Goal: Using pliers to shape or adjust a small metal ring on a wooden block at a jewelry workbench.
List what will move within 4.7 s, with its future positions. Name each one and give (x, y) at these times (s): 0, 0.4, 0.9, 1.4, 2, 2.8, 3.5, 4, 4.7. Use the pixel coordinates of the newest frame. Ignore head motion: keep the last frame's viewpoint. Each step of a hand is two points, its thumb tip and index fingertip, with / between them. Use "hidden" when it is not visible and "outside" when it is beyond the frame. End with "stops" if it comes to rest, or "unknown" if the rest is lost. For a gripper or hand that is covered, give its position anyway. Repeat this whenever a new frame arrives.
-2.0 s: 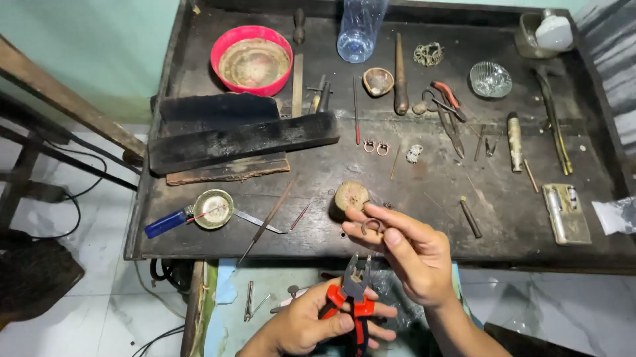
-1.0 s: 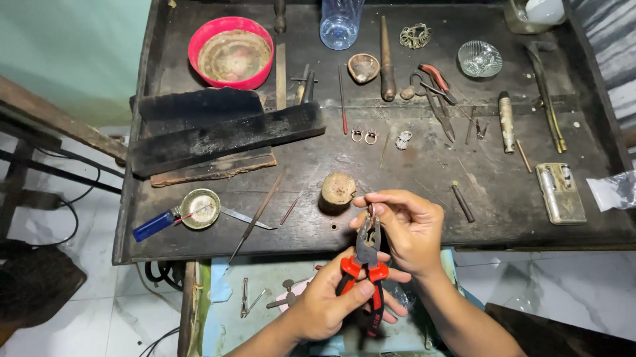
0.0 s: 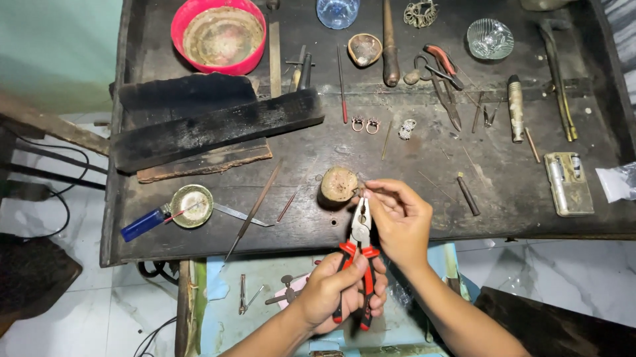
left hand: (367, 259)/(382, 272) (365, 253)/(390, 263) (361, 248)/(374, 263) (360, 249)/(375, 265) (360, 249)/(377, 264) (360, 251)/(377, 264) (367, 262)/(386, 254) (366, 256)/(384, 251) (363, 253)/(385, 249)

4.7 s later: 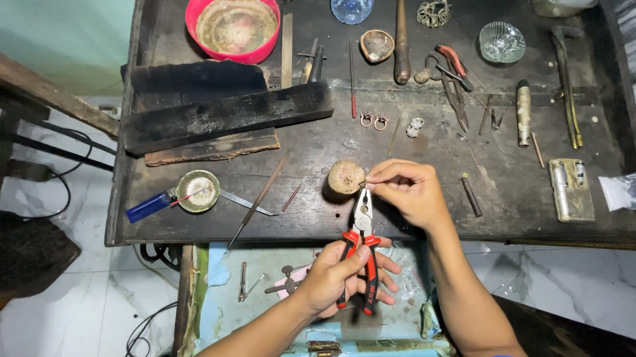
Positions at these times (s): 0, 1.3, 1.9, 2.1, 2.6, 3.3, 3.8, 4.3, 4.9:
red and black handled pliers: (362, 233) (362, 236) (360, 236) (362, 236) (363, 239) (370, 258) (371, 262) (360, 257) (367, 265)
small copper-colored metal ring: (365, 185) (366, 186) (366, 186) (365, 188) (364, 185) (386, 191) (381, 200) (374, 204) (379, 219)
left hand: (369, 248)/(390, 245) (367, 242)/(379, 259) (366, 247)/(379, 258) (368, 252)/(385, 259) (371, 254)/(391, 255) (374, 281)/(399, 273) (374, 287)/(400, 276) (364, 280)/(391, 268) (371, 287)/(395, 274)
right hand: (368, 187)/(371, 186) (366, 193)/(378, 194) (369, 195)/(372, 191) (369, 186)/(372, 185) (368, 184)/(369, 181) (388, 183)/(392, 187) (382, 194)/(389, 192) (384, 201)/(374, 195) (383, 205)/(378, 207)

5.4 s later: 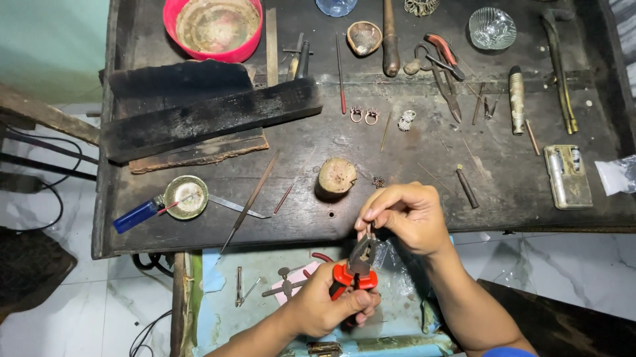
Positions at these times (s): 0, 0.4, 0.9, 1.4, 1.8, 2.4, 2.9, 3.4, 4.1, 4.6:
red and black handled pliers: (357, 273) (354, 276) (354, 272) (372, 287) (366, 276) (360, 272) (356, 272) (355, 268) stops
small copper-colored metal ring: (369, 229) (368, 233) (370, 226) (380, 185) (378, 183) (369, 181) (367, 187) (360, 194) (352, 204) (356, 200)
left hand: (373, 295)/(365, 297) (379, 300)/(353, 319) (378, 297)/(360, 315) (376, 310)/(398, 299) (371, 301)/(391, 290) (365, 299)/(390, 281) (362, 298)/(387, 279) (360, 294)/(387, 272) (355, 290)/(384, 266) (355, 295)/(385, 272)
right hand: (375, 218)/(370, 219) (366, 214)/(370, 224) (374, 214)/(368, 219) (385, 179)/(377, 173) (381, 179)/(376, 175) (380, 184)/(381, 182) (366, 201)/(389, 180) (361, 207)/(383, 182) (356, 213)/(373, 187) (359, 209)/(366, 174)

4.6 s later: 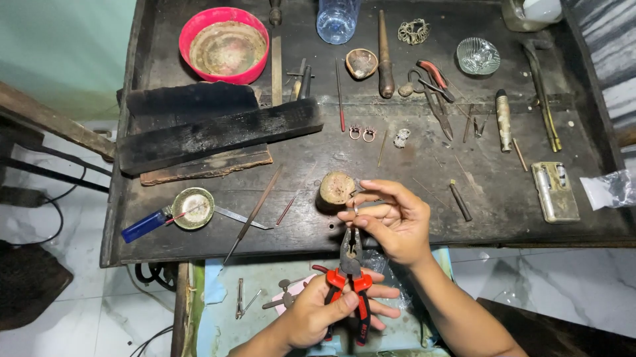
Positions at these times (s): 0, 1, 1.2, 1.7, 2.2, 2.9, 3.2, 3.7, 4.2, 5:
red and black handled pliers: (350, 275) (350, 269) (348, 268) (346, 271) (347, 271) (351, 278) (352, 278) (352, 279) (316, 241) (315, 244)
small copper-colored metal ring: (355, 209) (353, 217) (352, 220) (351, 223) (354, 226) (360, 233) (363, 236) (364, 238) (317, 194) (319, 197)
left hand: (354, 298)/(382, 278) (355, 291)/(382, 272) (354, 290)/(382, 273) (354, 291)/(379, 280) (355, 290)/(380, 282) (354, 301)/(384, 279) (357, 298)/(383, 282) (357, 300)/(385, 287) (342, 260)/(334, 278) (338, 273)/(330, 282)
right hand: (357, 217)/(364, 185) (355, 223)/(359, 198) (355, 222)/(358, 200) (358, 223)/(348, 216) (358, 223)/(351, 221) (364, 219)/(360, 227) (364, 221)/(361, 231) (364, 223)/(362, 233) (326, 231)/(334, 225) (312, 229)/(320, 224)

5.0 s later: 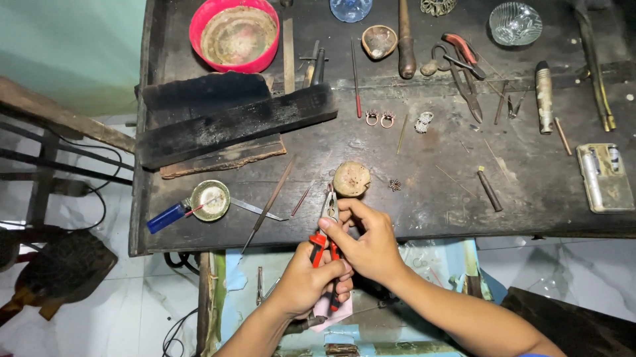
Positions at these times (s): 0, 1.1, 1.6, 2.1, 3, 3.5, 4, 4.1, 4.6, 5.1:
red and black handled pliers: (327, 237) (326, 236) (337, 243) (357, 275) (359, 274) (356, 272) (360, 285) (361, 286) (360, 284) (360, 276)
small copper-colored metal ring: (331, 188) (329, 190) (336, 194) (364, 223) (364, 219) (361, 220) (371, 238) (373, 239) (369, 235) (372, 207)
left hand: (351, 266)/(342, 275) (346, 266)/(336, 274) (361, 269)/(356, 277) (367, 303)/(387, 297) (365, 300)/(392, 277) (362, 298)/(391, 277) (377, 311)/(383, 306) (378, 313)/(381, 309) (376, 307)/(385, 301) (366, 298)/(392, 275)
right hand: (323, 222)/(331, 217) (326, 221)/(335, 222) (345, 214)/(341, 217) (364, 214)/(356, 214) (367, 211)/(358, 211) (364, 213)/(357, 215) (369, 221)/(368, 234) (369, 219)/(371, 235) (371, 225)/(365, 231) (375, 204)/(374, 186)

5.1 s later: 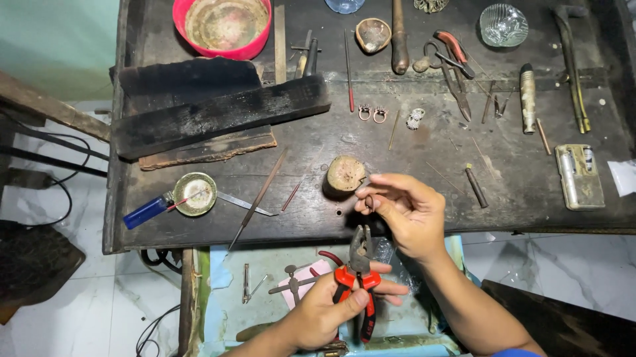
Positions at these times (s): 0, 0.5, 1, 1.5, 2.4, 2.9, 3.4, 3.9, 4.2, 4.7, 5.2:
red and black handled pliers: (358, 273) (361, 269) (355, 264) (356, 261) (358, 269) (356, 273) (355, 270) (355, 261) (369, 239) (365, 232) (365, 235)
small copper-colored metal ring: (370, 202) (369, 204) (373, 187) (375, 193) (372, 203) (363, 226) (362, 224) (362, 211) (374, 191) (367, 184) (366, 185)
left hand: (366, 295)/(389, 271) (369, 290)/(391, 271) (366, 285)/(384, 265) (365, 282)/(384, 263) (366, 291)/(387, 266) (365, 294)/(388, 271) (364, 291)/(388, 273) (364, 274)/(378, 285) (379, 244)/(388, 266) (374, 235)/(385, 257) (372, 243)/(393, 259)
right hand: (372, 200)/(372, 181) (371, 202)/(382, 176) (381, 196)/(380, 181) (376, 204)/(396, 193) (378, 200)/(377, 199) (368, 214)/(365, 221) (365, 215)/(362, 218) (363, 210)/(365, 208) (376, 195)/(376, 188) (379, 204)/(370, 187) (376, 201)/(367, 190)

